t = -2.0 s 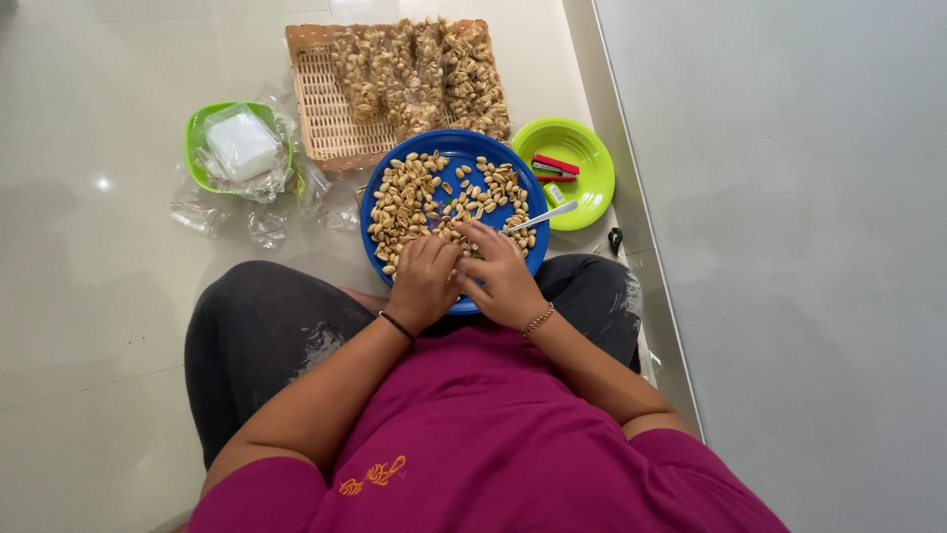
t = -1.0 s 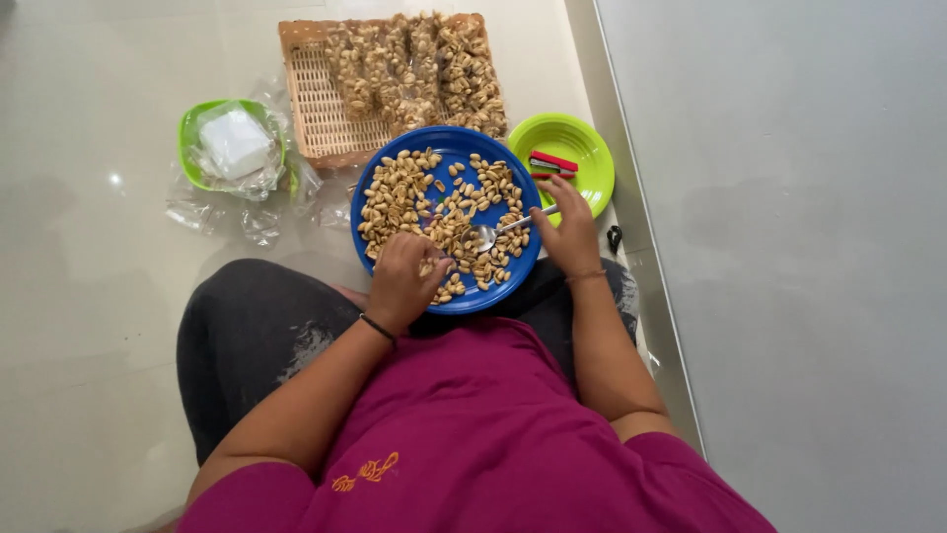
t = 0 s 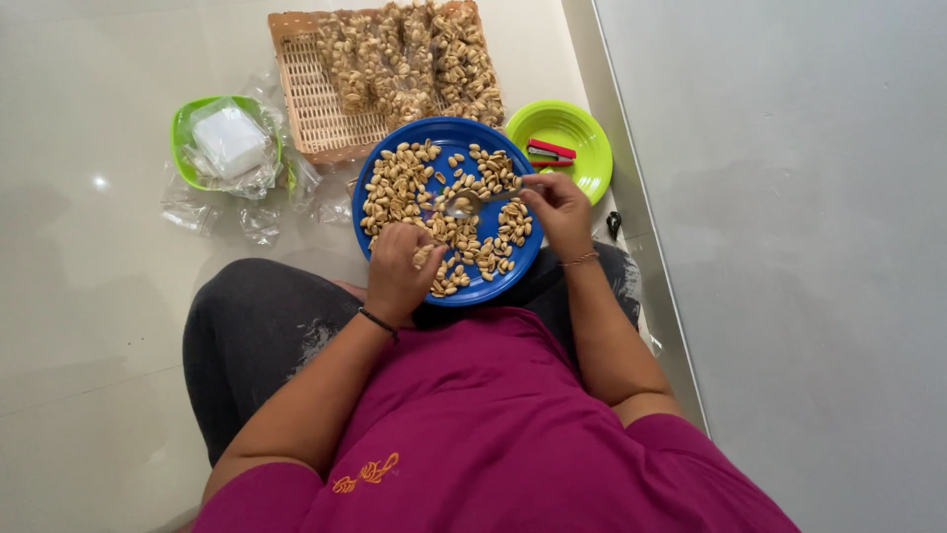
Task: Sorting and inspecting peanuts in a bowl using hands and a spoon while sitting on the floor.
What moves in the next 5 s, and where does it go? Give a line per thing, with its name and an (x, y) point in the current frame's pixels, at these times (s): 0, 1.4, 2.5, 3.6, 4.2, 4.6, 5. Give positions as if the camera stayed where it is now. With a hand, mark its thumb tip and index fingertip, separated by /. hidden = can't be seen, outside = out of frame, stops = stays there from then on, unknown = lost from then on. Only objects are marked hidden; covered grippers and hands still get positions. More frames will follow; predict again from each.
metal spoon: (496, 197) (520, 212) (526, 213) (464, 234) (476, 229) (559, 205) (524, 222)
small clear plastic bag: (428, 252) (438, 213) (459, 227) (449, 237) (443, 229) (442, 226) (436, 224)
left hand: (446, 245)/(425, 246) (461, 205)/(433, 211) (456, 226)/(455, 214) (458, 241)/(453, 219) (459, 232)/(443, 214) (452, 228)/(438, 219) (447, 225)/(431, 216)
right hand: (523, 192)/(526, 177) (573, 184)/(555, 190) (591, 183)/(567, 192) (466, 244)/(462, 236) (482, 246)/(473, 238) (583, 208)/(563, 210) (541, 201)/(532, 219)

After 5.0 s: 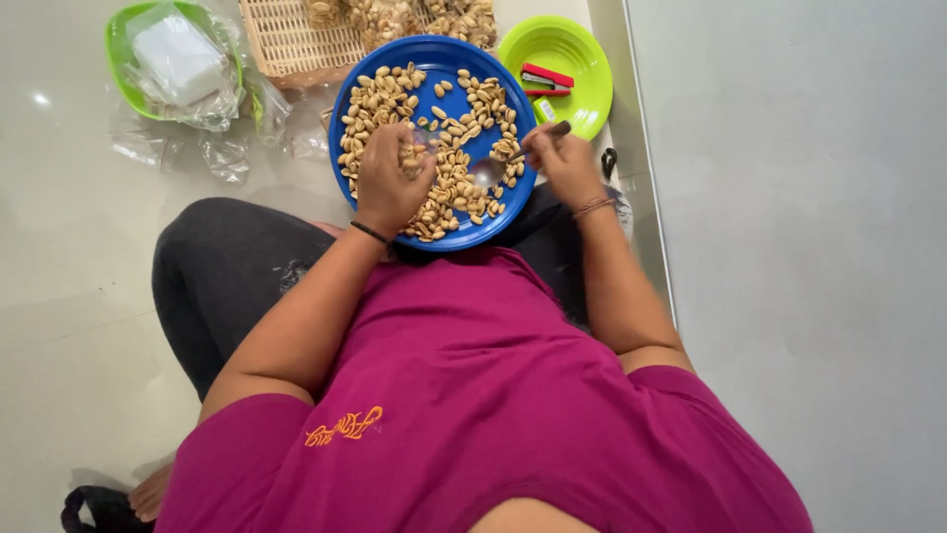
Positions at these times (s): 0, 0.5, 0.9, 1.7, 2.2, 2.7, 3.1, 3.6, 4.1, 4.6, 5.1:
metal spoon: (516, 155) (525, 149) (532, 133) (457, 153) (532, 135) (513, 165) (515, 164) (517, 161) (512, 162) stops
small clear plastic bag: (416, 154) (415, 157) (423, 165) (430, 166) (428, 162) (432, 154) (438, 151) (424, 150) (420, 159) (428, 164) (447, 167)
left hand: (429, 156)/(409, 144) (436, 162)/(409, 145) (442, 169)/(418, 152) (432, 185)/(422, 158) (444, 173)/(420, 156) (444, 173)/(434, 144) (457, 171)/(438, 154) (423, 157)/(420, 131) (423, 160)/(425, 149) (437, 175)/(447, 165) (447, 177)/(455, 174)
right hand: (535, 131)/(525, 152) (563, 125)/(546, 134) (579, 109)/(556, 118) (462, 141)/(465, 140) (580, 112)/(560, 121) (538, 148)/(533, 150) (557, 137)/(547, 137) (560, 135)/(551, 133) (559, 145)/(555, 145) stops

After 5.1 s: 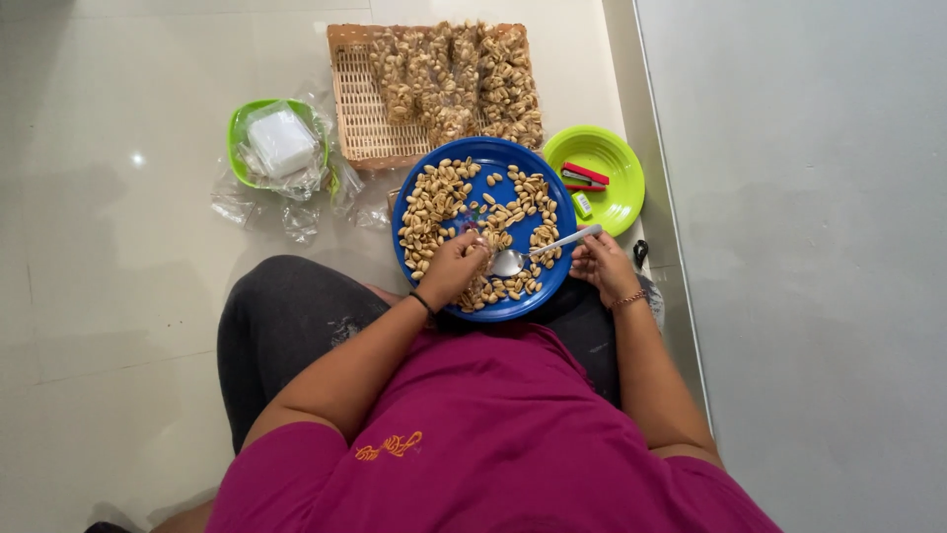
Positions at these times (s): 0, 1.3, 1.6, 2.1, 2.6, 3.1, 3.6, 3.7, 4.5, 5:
small clear plastic bag: (485, 244) (492, 267) (481, 261) (486, 267) (367, 85) (362, 85) (361, 85) (361, 85) (363, 85) (384, 102)
left hand: (485, 253)/(492, 251) (497, 265)/(485, 275) (488, 277)/(489, 254) (488, 267)/(490, 262) (353, 98)/(352, 88) (364, 98)/(368, 88) (360, 90)/(362, 86) (359, 89)/(361, 86) (368, 101)/(347, 80) (285, 116)/(275, 112)
right hand: (587, 234)/(580, 228) (480, 289)/(488, 257) (492, 269)/(497, 265) (486, 273)/(492, 258) (479, 267)/(475, 256) (472, 271)/(468, 263) stops

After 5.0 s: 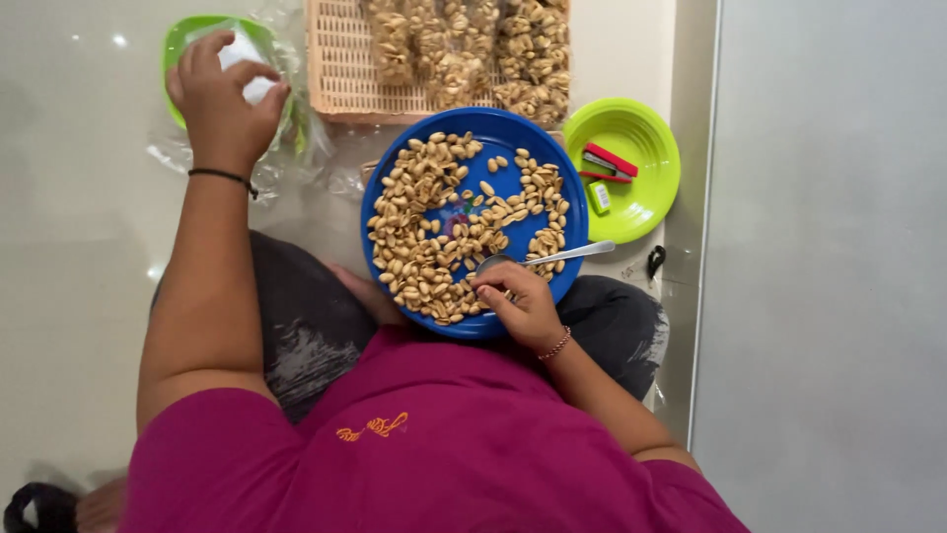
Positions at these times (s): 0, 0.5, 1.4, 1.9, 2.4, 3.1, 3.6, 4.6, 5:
small clear plastic bag: hidden hidden (256, 137) (275, 179) (473, 239) (491, 249) (497, 264) (494, 266) (498, 274)
left hand: (284, 89)/(274, 85) (264, 124)/(255, 117) (244, 98)/(248, 117) (262, 132)/(261, 150) (457, 235)/(458, 226) (504, 266)/(494, 246) (496, 273)/(497, 258) (486, 268)/(473, 273) (505, 285)/(515, 237)
right hand: (482, 293)/(475, 287) (483, 293)/(475, 286) (480, 288)/(472, 282) (489, 287)/(481, 281) (521, 243)/(496, 234) (507, 251)/(513, 254) (497, 269)/(502, 277) (508, 270)/(496, 279) (508, 269)/(498, 268)

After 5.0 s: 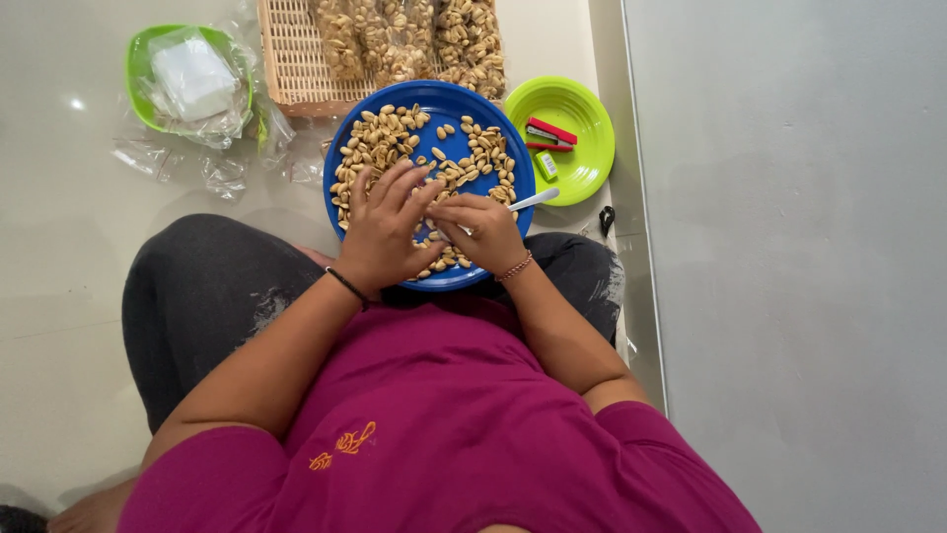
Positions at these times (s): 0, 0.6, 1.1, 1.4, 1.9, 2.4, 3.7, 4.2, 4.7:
metal spoon: (512, 207) (512, 207) (512, 207) (512, 207) (496, 213) (408, 254) (406, 178) (408, 135) (486, 177)
small clear plastic bag: (431, 225) (430, 229) (421, 224) (404, 214) (378, 213) (313, 199) (302, 192) (316, 192) (363, 190)
left hand: (441, 238)/(442, 184) (426, 231)/(428, 209) (431, 219)/(420, 215) (423, 210)/(405, 206) (403, 202)/(381, 203) (340, 188)/(315, 192) (325, 186)/(304, 179) (335, 187)/(316, 179) (386, 193)/(358, 183)
right hand: (440, 219)/(429, 217) (434, 229)/(428, 232) (434, 233)/(429, 226) (544, 171)/(554, 156) (541, 180)/(546, 175) (429, 237)/(424, 236) (450, 171)/(447, 171) (442, 124)/(433, 130) (531, 155)/(519, 166)

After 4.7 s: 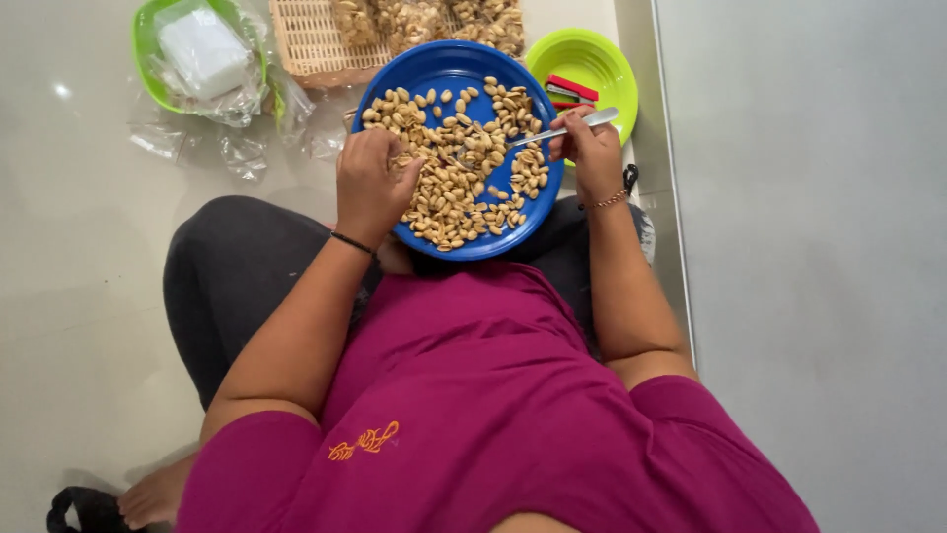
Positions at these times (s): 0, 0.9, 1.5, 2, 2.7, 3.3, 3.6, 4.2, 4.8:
metal spoon: (536, 138) (475, 155) (442, 179) (560, 124) (505, 163) (502, 166) (511, 162) (548, 149) (515, 161)
small clear plastic bag: (402, 163) (447, 168) (433, 171) (428, 166) (424, 163) (423, 162) (425, 163) (426, 166) (436, 179)
left hand: (426, 164)/(397, 156) (456, 171)/(445, 156) (448, 171)/(433, 161) (438, 163)/(424, 157) (441, 163)/(421, 158) (443, 163)/(420, 157) (444, 163)/(421, 157) (444, 168)/(420, 163) (442, 180)/(430, 173)
right hand: (573, 111)/(560, 124) (473, 155)/(472, 155) (444, 184)/(450, 180) (589, 112)/(579, 117) (522, 146)/(512, 158) (523, 143)/(513, 155) (534, 138)/(522, 148) (587, 125)/(574, 137) (545, 136)/(539, 139)

